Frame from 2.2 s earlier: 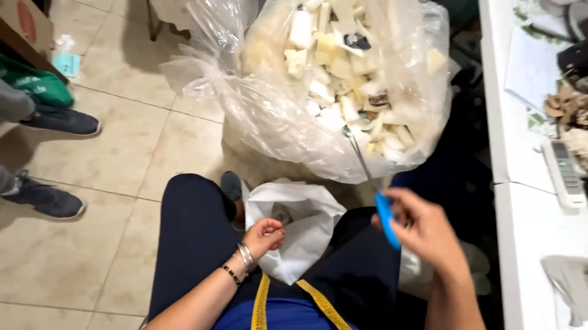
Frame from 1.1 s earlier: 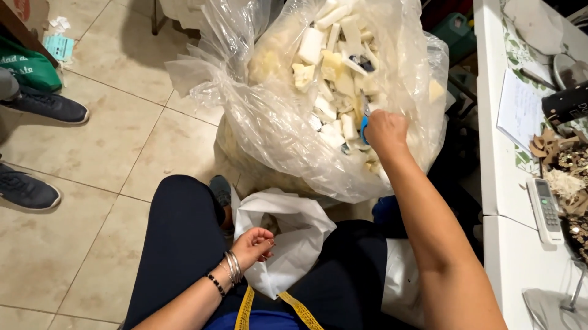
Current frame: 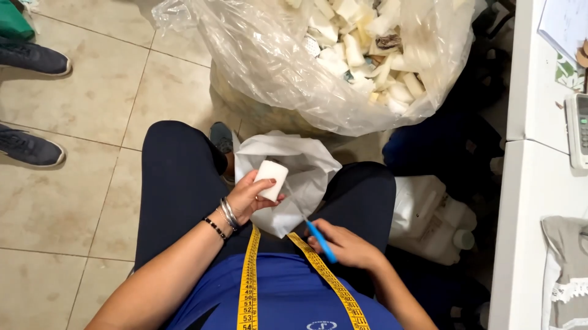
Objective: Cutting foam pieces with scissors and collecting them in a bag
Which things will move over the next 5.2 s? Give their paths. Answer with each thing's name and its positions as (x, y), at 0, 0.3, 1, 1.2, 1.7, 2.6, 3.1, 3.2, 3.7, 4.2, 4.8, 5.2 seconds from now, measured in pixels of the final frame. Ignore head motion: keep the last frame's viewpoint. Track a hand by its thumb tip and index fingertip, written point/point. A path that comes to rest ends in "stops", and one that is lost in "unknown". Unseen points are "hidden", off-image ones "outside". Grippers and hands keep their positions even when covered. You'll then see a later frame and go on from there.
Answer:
blue-handled scissors: (308, 223) (290, 212) (287, 205) (289, 202) (301, 208) (303, 207) (299, 212) (299, 210) (303, 213) (293, 209) stops
white foam block: (271, 179) (276, 189) (278, 193) (276, 190) (270, 174) (269, 180) (274, 195) (274, 194) (277, 183) (272, 186) (278, 188) (280, 184)
left hand: (275, 181)/(272, 175) (281, 192)/(281, 186) (282, 191)/(281, 189) (281, 186)/(279, 187) (278, 182)/(269, 168) (276, 182)/(267, 174) (283, 190)/(283, 193) (282, 189)/(282, 192) (278, 187)/(277, 186) (276, 188)/(276, 189) (279, 187)/(281, 192) (277, 181)/(279, 184)
right hand: (308, 241)/(310, 236) (285, 226)/(285, 218) (284, 215)/(280, 219) (287, 212)/(284, 218) (297, 227)/(302, 219) (302, 218)/(301, 225) (296, 226)/(296, 236) (295, 224)/(299, 237) (301, 234)/(304, 223) (292, 224)/(293, 224) stops

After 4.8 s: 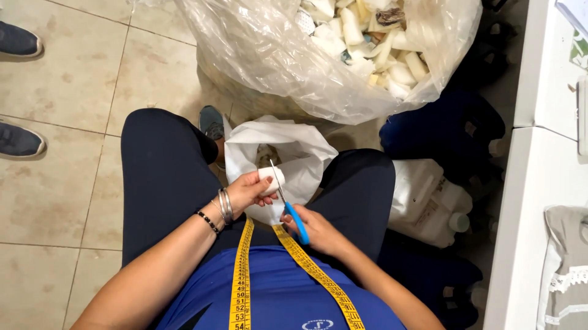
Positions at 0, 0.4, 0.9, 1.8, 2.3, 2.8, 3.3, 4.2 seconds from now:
left hand: (271, 178)/(274, 183) (270, 172)/(271, 175) (272, 177)/(274, 179) (274, 185)/(269, 177) (276, 189)/(276, 188) (266, 174)/(262, 168) (272, 185)/(268, 184) (270, 190)/(261, 180)
right hand: (284, 215)/(287, 222) (284, 217)/(284, 220) (285, 212)/(290, 227) (283, 224)/(284, 220) (282, 217)/(287, 224) (289, 223)/(294, 222) (279, 223)/(282, 218) (289, 226)/(290, 221)

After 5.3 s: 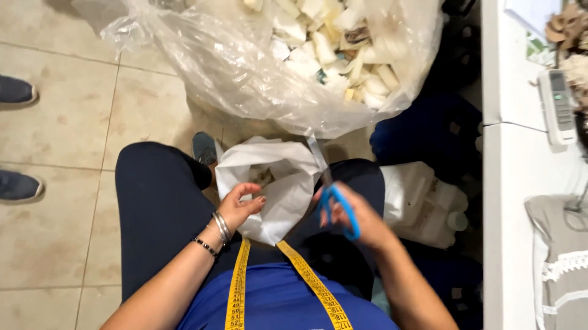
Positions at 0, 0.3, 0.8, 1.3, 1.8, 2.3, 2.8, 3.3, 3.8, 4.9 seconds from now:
blue-handled scissors: (328, 186) (353, 84) (344, 81) (322, 223) (297, 222) (288, 212) (285, 222) (290, 219) (280, 219) (281, 217)
pale yellow foam piece: hidden hidden hidden (275, 177) (266, 192) (262, 195) (265, 203) (258, 192) (263, 195) (267, 193)
left hand: (263, 199)/(258, 188) (266, 200)/(263, 191) (269, 201)/(268, 194) (257, 184)/(270, 186) (266, 195)/(265, 193) (262, 197)/(262, 194) (268, 204)/(267, 205) (258, 192)/(254, 186) (263, 194)/(259, 194) (265, 200)/(257, 192)
right hand: (329, 207)/(318, 200) (354, 103)/(368, 97) (347, 91)/(361, 83) (325, 242)/(321, 234) (296, 238)/(299, 236) (285, 227)/(292, 237) (285, 237)/(293, 241) (288, 231)/(290, 238) (277, 234)/(282, 237) (278, 232)/(284, 235)

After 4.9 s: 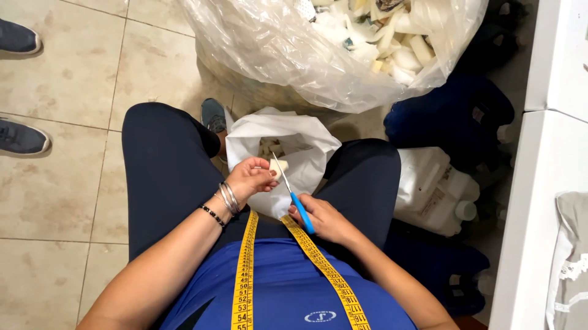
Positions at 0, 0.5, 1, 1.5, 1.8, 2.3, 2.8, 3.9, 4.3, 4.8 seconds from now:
blue-handled scissors: (292, 193) (296, 199) (300, 195) (392, 55) (374, 53) (421, 46) (407, 91) (314, 196) (317, 198) (311, 205)
bunch of white foam pieces: (331, 28) (331, 28) (331, 28) (331, 28) (331, 28) outside (399, 23) (279, 171) (270, 173) (269, 180)
left hand: (274, 175)/(267, 166) (268, 167)/(267, 159) (269, 172)/(260, 166) (274, 171)/(270, 162) (273, 171)/(271, 167) (272, 170)/(270, 166) (275, 168)/(272, 158) (272, 183)/(274, 144) (253, 178)/(264, 157) (276, 170)/(267, 176)
right hand: (288, 209)/(293, 212) (293, 212)/(298, 216) (298, 212)/(301, 218) (405, 79)/(414, 50) (399, 56)/(393, 49) (425, 72)/(441, 59) (403, 117)/(418, 97) (318, 218)/(320, 205) (322, 218)/(324, 206) (318, 225)/(320, 216)

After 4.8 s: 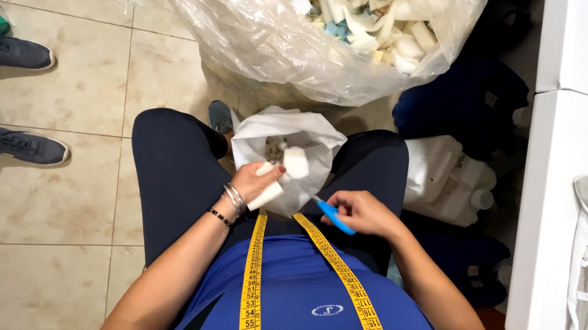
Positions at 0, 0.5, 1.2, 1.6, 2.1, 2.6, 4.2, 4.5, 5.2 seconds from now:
blue-handled scissors: (320, 203) (332, 202) (309, 191) (307, 185) (300, 197) (303, 201) hidden (309, 178) (309, 200)
bunch of white foam pieces: (277, 179) (273, 179) (271, 181) (271, 184) (269, 186) (272, 194) (275, 173) (275, 174) (270, 186)
left hand: (284, 169)/(276, 175) (279, 173)/(276, 170) (275, 173)/(275, 168) (276, 177)/(277, 172) (277, 180)/(276, 178) (281, 187)/(283, 184) (285, 165)/(278, 155) (283, 164)/(278, 158) (285, 180)/(274, 166)
right hand: (327, 222)/(329, 212) (335, 222)/(339, 215) (309, 205)/(314, 214) (307, 199)/(311, 210) (302, 215)/(307, 216) (304, 216)/(312, 220) unknown

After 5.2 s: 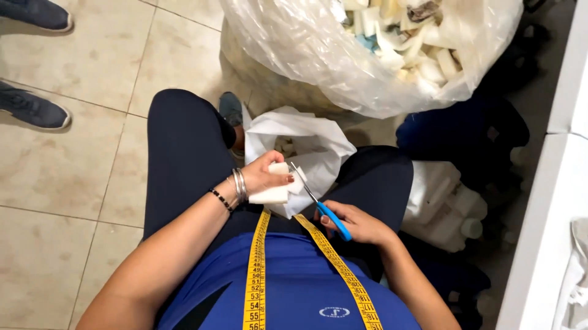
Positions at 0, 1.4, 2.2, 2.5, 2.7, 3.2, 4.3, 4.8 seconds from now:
blue-handled scissors: (318, 204) (328, 187) (324, 197) (315, 196) (309, 197) (316, 194) (307, 201) (322, 193)
bunch of white foam pieces: (277, 184) (274, 186) (278, 171) (282, 175) (281, 179) (279, 180) (278, 186) (278, 180)
left hand: (293, 180)/(283, 166) (290, 189)/(283, 172) (288, 167)/(282, 155) (289, 168)/(284, 161) (292, 174)/(290, 173) (288, 173)/(289, 172) (288, 180)/(293, 182) (287, 171)/(286, 166)
right hand: (318, 219)/(319, 223) (329, 191)/(320, 204) (328, 198)/(312, 218) (312, 204)/(314, 221) (306, 215)/(308, 215) (311, 210)/(311, 215) (303, 215)/(307, 218) (322, 201)/(312, 212)

